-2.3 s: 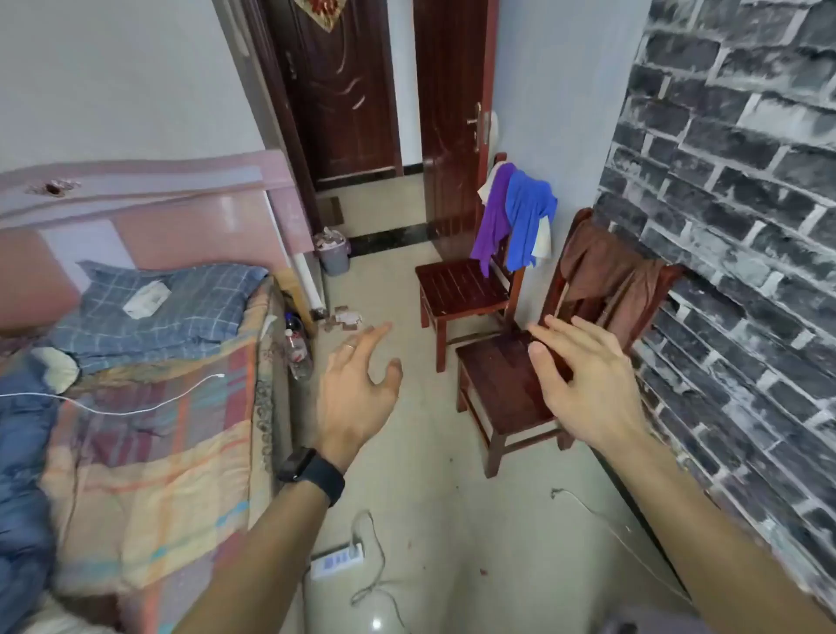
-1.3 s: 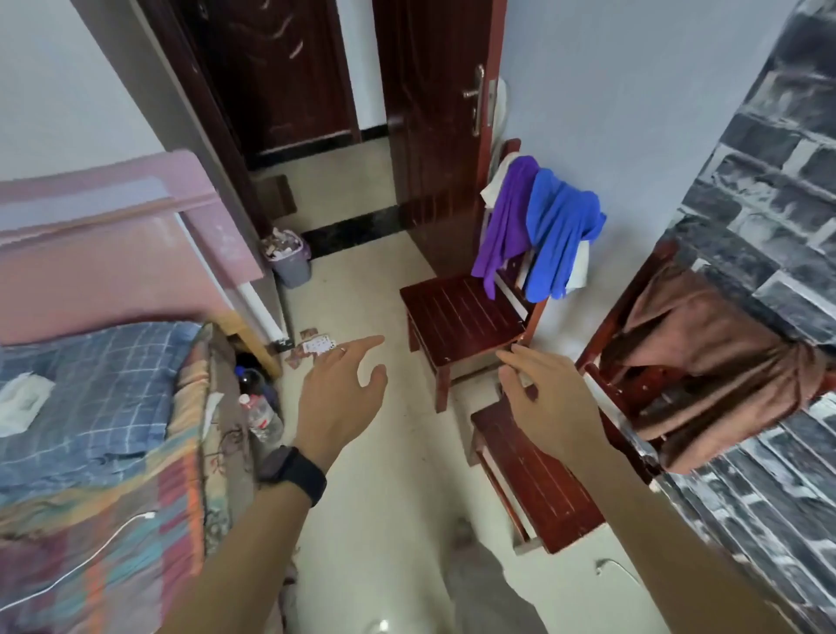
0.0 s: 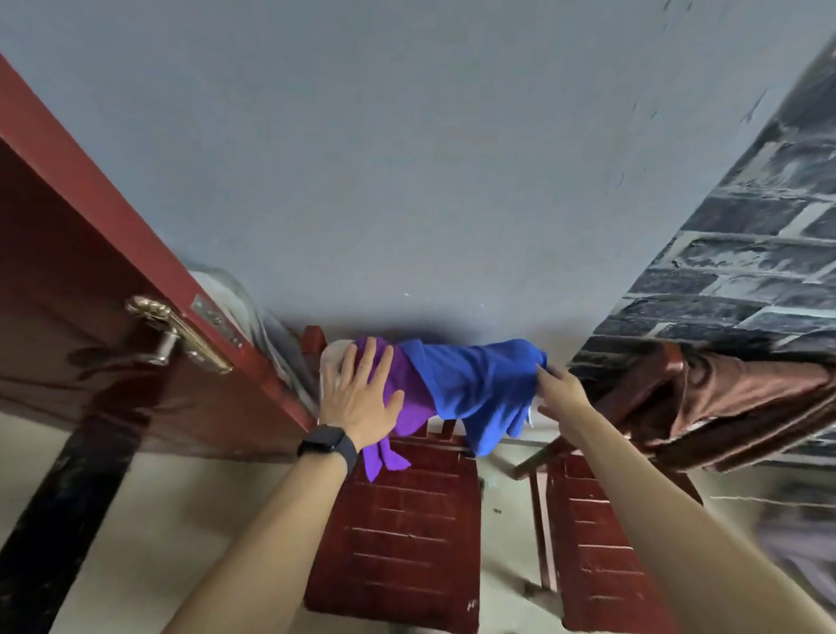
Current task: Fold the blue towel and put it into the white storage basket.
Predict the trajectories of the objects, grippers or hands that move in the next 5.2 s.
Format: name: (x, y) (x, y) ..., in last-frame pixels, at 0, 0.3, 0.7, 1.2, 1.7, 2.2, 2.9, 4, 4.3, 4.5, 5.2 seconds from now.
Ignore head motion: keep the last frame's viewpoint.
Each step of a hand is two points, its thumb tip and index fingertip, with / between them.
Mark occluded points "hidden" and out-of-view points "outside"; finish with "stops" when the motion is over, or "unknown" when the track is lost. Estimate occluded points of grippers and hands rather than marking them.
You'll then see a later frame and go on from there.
blue towel: (481, 383) (491, 380) (543, 359) (608, 543) outside outside outside outside outside (345, 615) (370, 587)
left hand: (399, 390)/(385, 345) (393, 392)/(388, 348) (438, 397)/(429, 399) (505, 465)/(495, 468) (537, 622)/(541, 621) outside outside/(385, 619) outside outside/(213, 626) (227, 598)/(250, 546) (246, 553)/(254, 500)
right hand: (532, 370)/(523, 373) (560, 346)/(553, 352) (606, 273)/(590, 277) (751, 495)/(713, 457) outside outside outside (416, 616)/(405, 621) (436, 598)/(430, 596) (480, 591)/(476, 595) (560, 566)/(569, 558)

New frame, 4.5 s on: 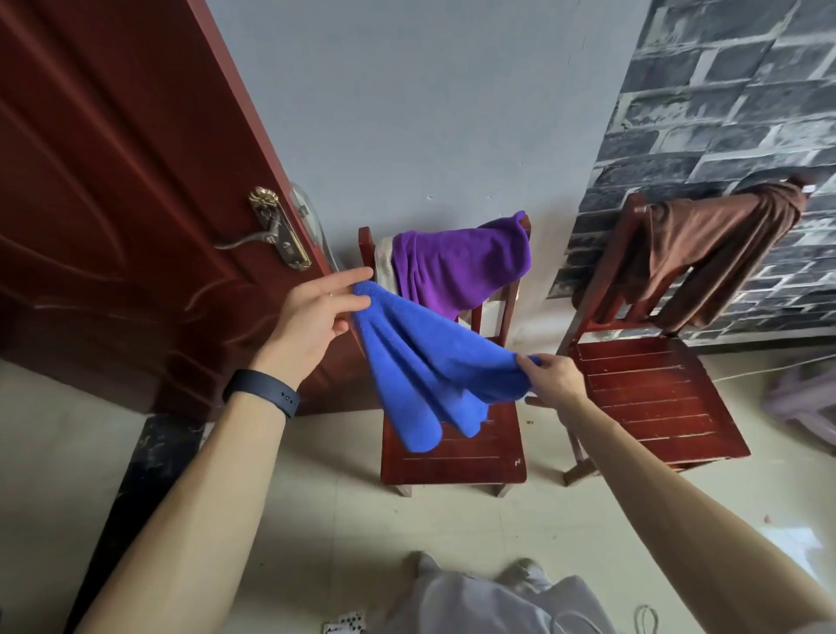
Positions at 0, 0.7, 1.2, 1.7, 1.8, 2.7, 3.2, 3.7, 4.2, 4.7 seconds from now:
blue towel: (431, 362) (444, 350) (440, 355) (434, 378) (433, 384) (455, 441) (455, 418) stops
left hand: (368, 305)/(376, 276) (365, 313)/(363, 286) (353, 331)/(351, 306) (339, 353)/(336, 330) (337, 360)/(335, 340) (372, 408)/(373, 404) (397, 366)/(397, 363) (402, 466)/(392, 470) (398, 463)/(398, 469) (404, 468)/(400, 473)
right hand: (519, 353)/(516, 364) (569, 318)/(576, 320) (574, 312)/(569, 314) (545, 354)/(544, 334) (550, 355)/(544, 341) (533, 406)/(536, 407) (512, 370)/(513, 365) (512, 471)/(517, 474) (516, 473)/(516, 484) (510, 473)/(514, 478)

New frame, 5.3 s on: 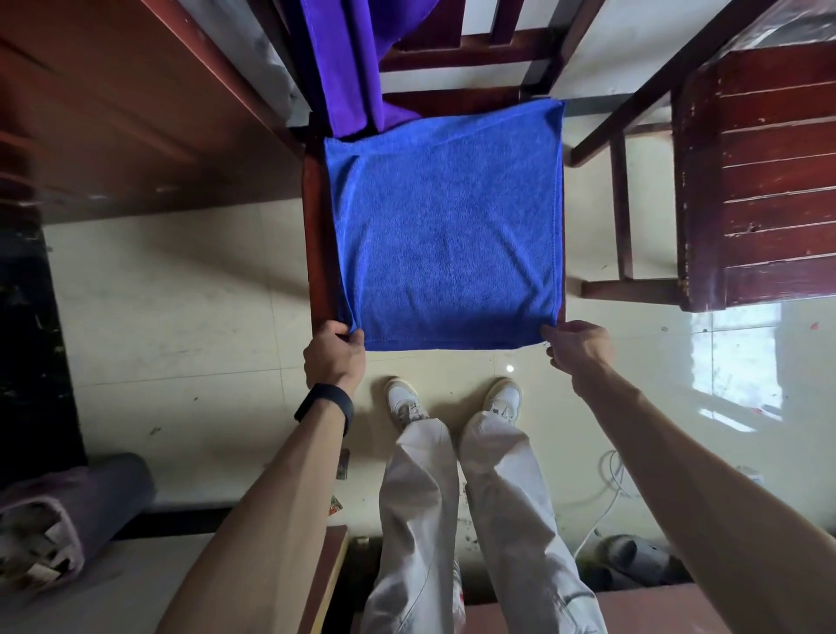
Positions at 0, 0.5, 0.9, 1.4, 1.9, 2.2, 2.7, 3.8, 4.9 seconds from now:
blue towel: (449, 233) (451, 230) (479, 341) (521, 454) (548, 415) (533, 484) (599, 499) (432, 246) (435, 269)
left hand: (357, 328)/(349, 330) (317, 323)/(310, 321) (224, 370)/(257, 341) (107, 421)/(113, 398) outside unknown
right hand: (539, 326)/(547, 333) (609, 320)/(607, 308) (764, 349)/(738, 321) outside outside unknown

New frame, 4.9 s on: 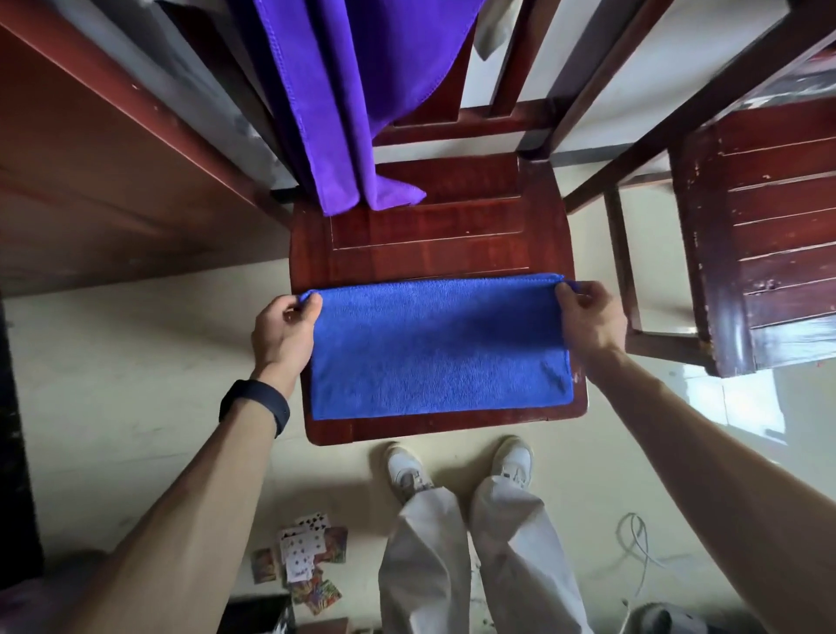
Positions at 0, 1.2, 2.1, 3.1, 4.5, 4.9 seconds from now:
blue towel: (440, 345) (441, 345) (445, 344) (484, 316) (500, 336) (497, 330)
left hand: (316, 295)/(313, 314) (327, 303)/(301, 297) (400, 332)/(377, 289) (468, 426)/(432, 429) (437, 293)/(436, 323) (430, 280)/(433, 302)
right hand: (566, 282)/(566, 285) (559, 282)/(580, 275) (488, 331)/(514, 286) (563, 406)/(568, 409) (563, 282)/(557, 294) (560, 270)/(553, 282)

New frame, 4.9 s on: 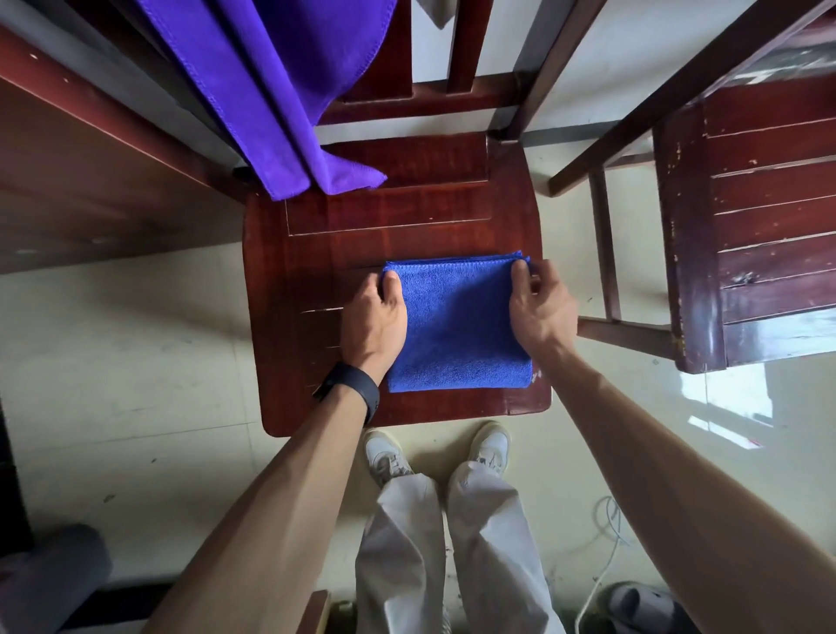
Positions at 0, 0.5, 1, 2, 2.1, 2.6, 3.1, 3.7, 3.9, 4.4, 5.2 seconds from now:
blue towel: (458, 323) (460, 322) (457, 316) (459, 318) (457, 318) (494, 346) hidden hidden hidden hidden outside
left hand: (388, 269)/(392, 292) (393, 264)/(380, 284) (442, 333)/(426, 279) (404, 295)/(369, 292) (401, 298)/(381, 301) (426, 342)/(420, 324) unknown
right hand: (524, 261)/(520, 273) (521, 249)/(525, 271) (476, 314)/(491, 269) (520, 298)/(533, 281) (512, 303)/(526, 289) (566, 344)/(568, 336) unknown

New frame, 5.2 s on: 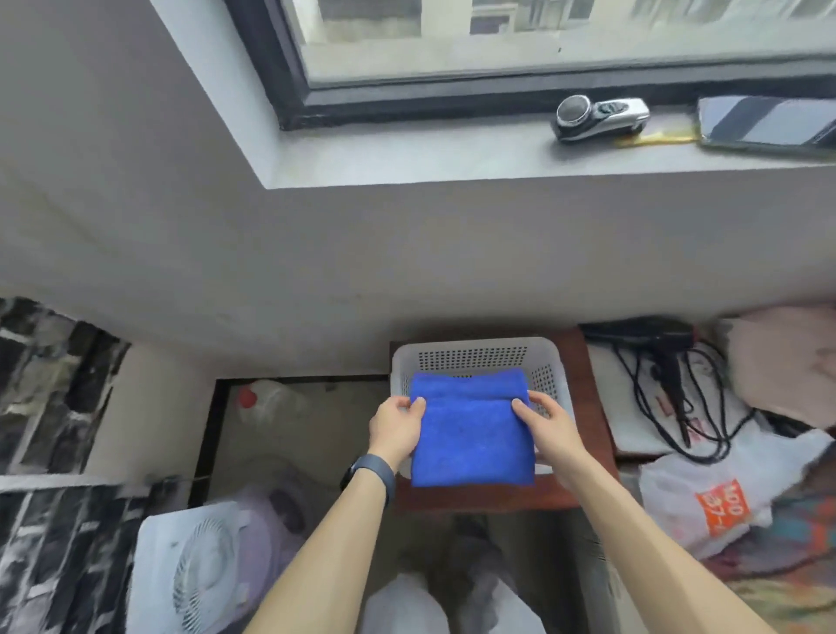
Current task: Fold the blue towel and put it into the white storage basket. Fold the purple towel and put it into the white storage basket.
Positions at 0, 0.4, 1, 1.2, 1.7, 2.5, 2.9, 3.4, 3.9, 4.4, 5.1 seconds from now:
blue towel: (472, 429) (464, 410) (452, 404) (452, 404) (452, 404) (452, 404) hidden hidden hidden hidden hidden
left hand: (423, 398)/(419, 407) (426, 381)/(417, 389) (446, 415)/(440, 375) (451, 419)/(435, 375) (440, 420)/(437, 382) outside unknown
right hand: (514, 399)/(514, 395) (495, 386)/(498, 384) (498, 387)/(514, 375) (482, 404)/(488, 376) (486, 410)/(488, 384) outside unknown

